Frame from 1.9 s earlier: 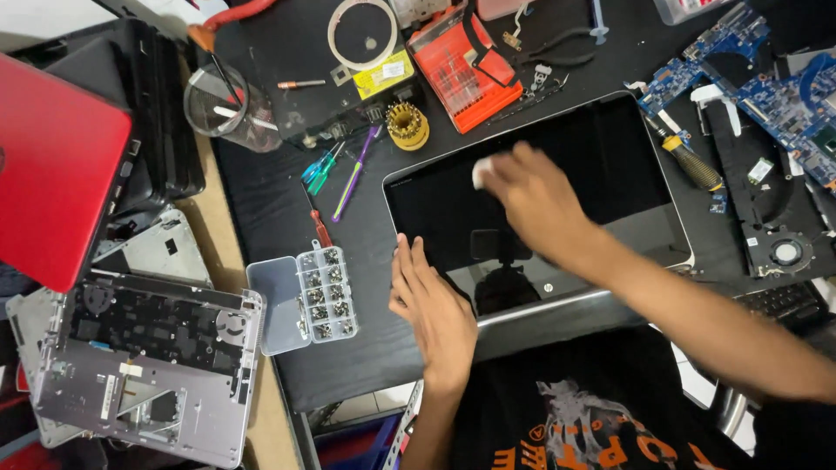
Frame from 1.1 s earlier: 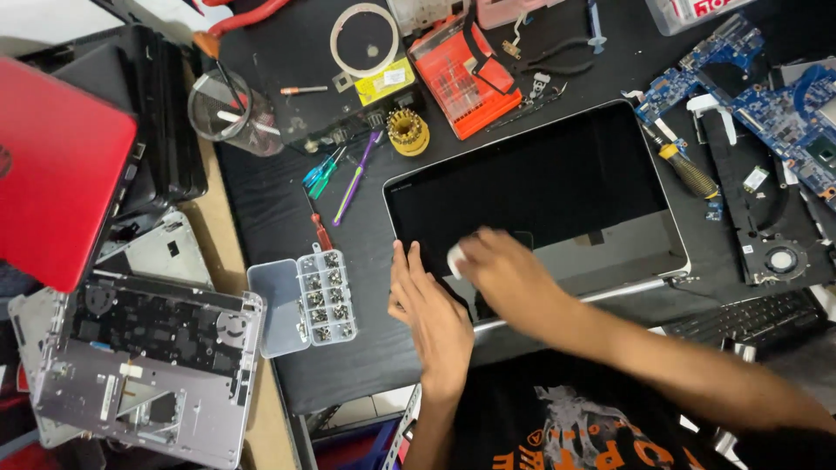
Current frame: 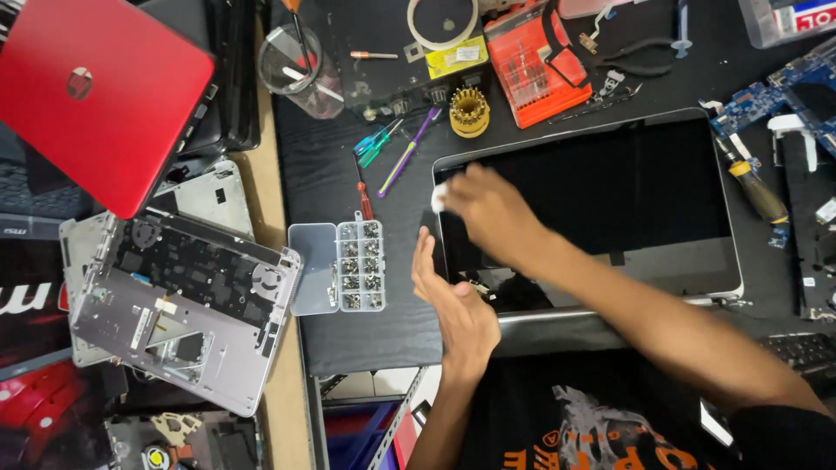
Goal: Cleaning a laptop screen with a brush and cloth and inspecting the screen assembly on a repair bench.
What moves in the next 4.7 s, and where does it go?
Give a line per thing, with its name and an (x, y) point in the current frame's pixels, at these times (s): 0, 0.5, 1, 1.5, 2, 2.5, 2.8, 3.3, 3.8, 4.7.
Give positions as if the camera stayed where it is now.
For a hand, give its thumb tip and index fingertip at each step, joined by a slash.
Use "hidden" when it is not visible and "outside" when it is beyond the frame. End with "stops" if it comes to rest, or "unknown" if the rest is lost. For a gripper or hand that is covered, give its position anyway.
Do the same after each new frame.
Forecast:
small white cloth: (440, 197) (580, 280) (567, 166) (613, 214) (626, 251) (603, 135) (624, 260) (604, 125) (655, 289) (626, 234)
glossy black laptop screen assembly: (585, 217) (585, 219) (589, 212) (589, 217) (582, 219) (588, 218) (588, 222) (589, 222) (586, 229) (571, 237)
left hand: (458, 290)/(430, 239) (497, 263)/(464, 231) (493, 256)/(472, 229) (483, 273)/(488, 231) (477, 291)/(486, 231) (482, 298)/(491, 230) (476, 275)/(487, 230) (477, 264)/(480, 228) (469, 261)/(468, 228) (563, 165)/(572, 119)
right hand: (449, 204)/(444, 207) (600, 287)/(582, 289) (583, 166)/(571, 167) (647, 226)/(619, 211) (665, 273)/(630, 249) (628, 139)/(603, 139) (655, 276)/(626, 267) (640, 131)/(608, 127) (672, 308)/(653, 292) (638, 232)/(640, 242)

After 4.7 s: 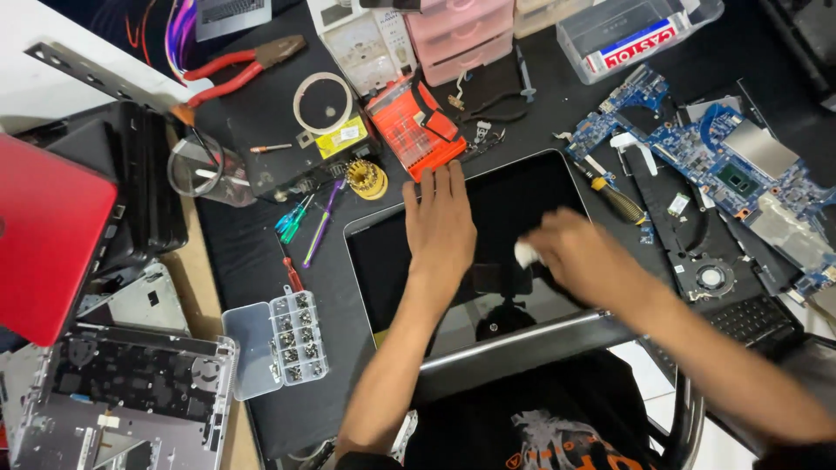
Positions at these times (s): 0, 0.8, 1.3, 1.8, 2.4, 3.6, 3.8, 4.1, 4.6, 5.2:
small white cloth: (525, 253) (565, 297) (510, 184) (546, 310) (529, 268) (574, 325) (567, 248) (545, 179) (577, 247) (585, 285)
left hand: (458, 204)/(455, 164) (453, 198)/(461, 178) (439, 211)/(456, 176) (467, 210)/(462, 186) (460, 203)/(461, 188) (465, 213)/(463, 186) (462, 219)/(465, 188) (458, 212)/(464, 184) stops
right hand: (534, 250)/(538, 258) (573, 295)/(562, 293) (519, 175)/(505, 174) (565, 312)/(540, 305) (547, 274)/(531, 272) (595, 341)/(573, 319) (587, 253)/(571, 246) (559, 184)/(553, 179) (586, 262)/(590, 259) (610, 306)/(592, 288)

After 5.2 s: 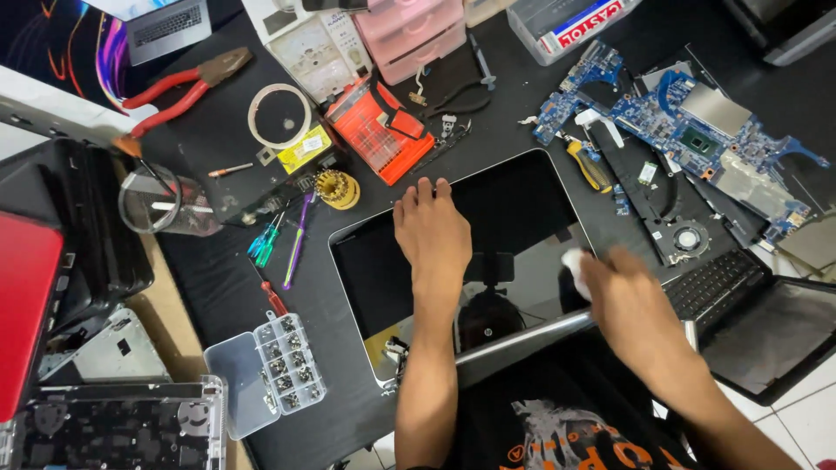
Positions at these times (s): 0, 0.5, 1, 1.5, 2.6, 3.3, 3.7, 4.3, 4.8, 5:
small white cloth: (575, 265) (539, 321) (555, 204) (577, 253) (551, 202) (543, 182) (493, 165) (444, 201) (456, 223) (424, 260)
left hand: (441, 211)/(439, 182) (445, 211)/(443, 183) (446, 211)/(446, 184) (443, 211)/(443, 184) (437, 214)/(440, 186) (436, 212)/(443, 188) (436, 213)/(442, 187) (410, 224)/(416, 185) (344, 283)/(348, 238) (337, 287)/(334, 242)
right hand: (603, 282)/(582, 267) (584, 332)/(530, 314) (569, 211)/(560, 201) (589, 259)/(586, 256) (567, 224)/(561, 195) (554, 205)/(555, 181) (507, 187)/(501, 161) (460, 218)/(446, 202) (476, 253)/(472, 238) (456, 275)/(421, 264)

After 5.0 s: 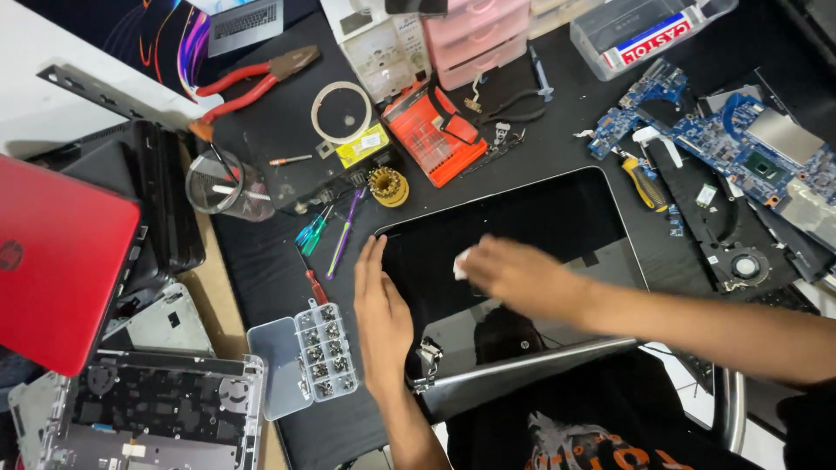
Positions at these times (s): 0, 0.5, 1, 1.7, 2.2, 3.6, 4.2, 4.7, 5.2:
small white cloth: (462, 264) (470, 244) (476, 241) (547, 204) (390, 276) (477, 251) (519, 250) (406, 264) (519, 213)
right hand: (493, 282)/(460, 268) (493, 256)/(475, 247) (491, 241)/(475, 241) (560, 217)/(554, 204) (407, 279)/(398, 275) (499, 267)/(478, 255) (538, 265)/(524, 252) (420, 273)/(412, 272) (534, 227)/(518, 216)

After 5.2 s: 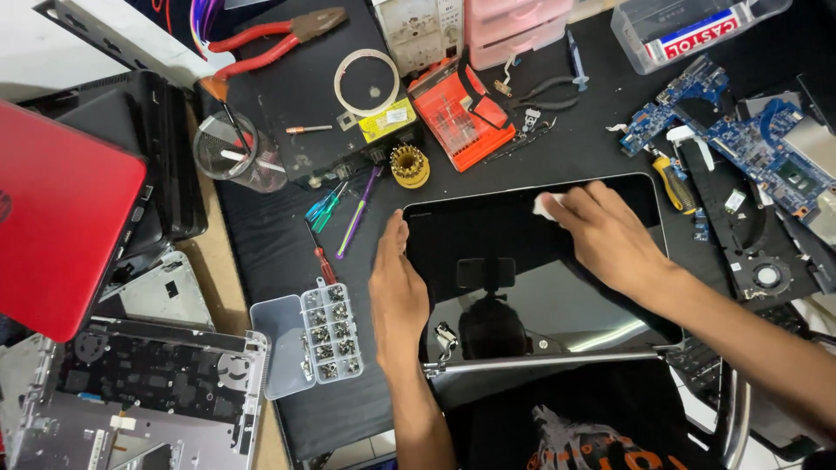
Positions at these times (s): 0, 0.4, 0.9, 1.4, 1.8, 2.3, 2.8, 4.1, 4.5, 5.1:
small white cloth: (546, 205) (413, 218) (409, 215) (419, 336) (422, 354) (424, 357) (439, 357) (480, 343) (492, 339) (525, 342)
left hand: (395, 260)/(396, 213) (381, 247)/(360, 212) (373, 251)/(356, 219) (403, 249)/(404, 222) (404, 247)/(402, 223) (401, 246)/(399, 229) (402, 245)/(399, 231) (457, 319)/(465, 296) (511, 372)/(482, 358) (502, 365)/(466, 367)
right hand: (560, 220)/(545, 209) (427, 228)/(419, 226) (420, 222)/(417, 218) (441, 329)/(428, 335) (437, 351)/(433, 362) (438, 354)/(438, 363) (450, 361)/(457, 367) (494, 346)/(502, 355) (508, 343)/(513, 348) (542, 343)/(536, 351)

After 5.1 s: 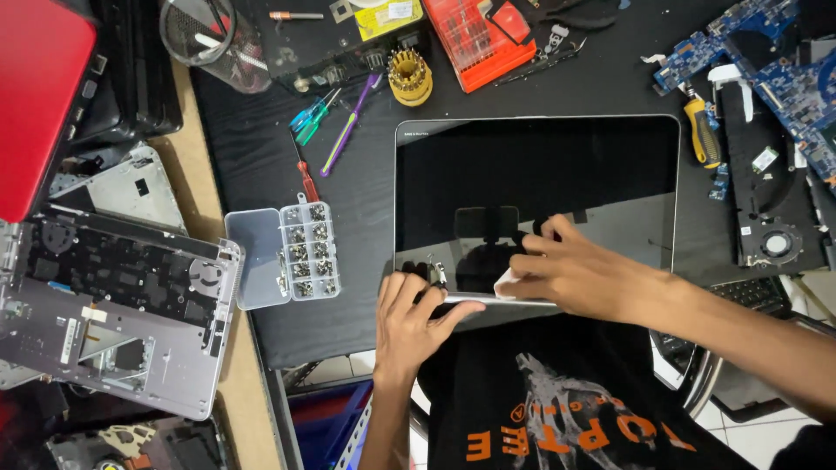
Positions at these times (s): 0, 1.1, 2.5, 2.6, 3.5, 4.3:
small white cloth: (506, 285) (475, 270) (446, 211) (458, 138) (432, 283) (525, 281)
right hand: (523, 287)/(516, 294) (481, 274)/(481, 278) (449, 207)/(459, 221) (475, 134)/(451, 127) (454, 281)/(435, 283) (554, 294)/(539, 293)

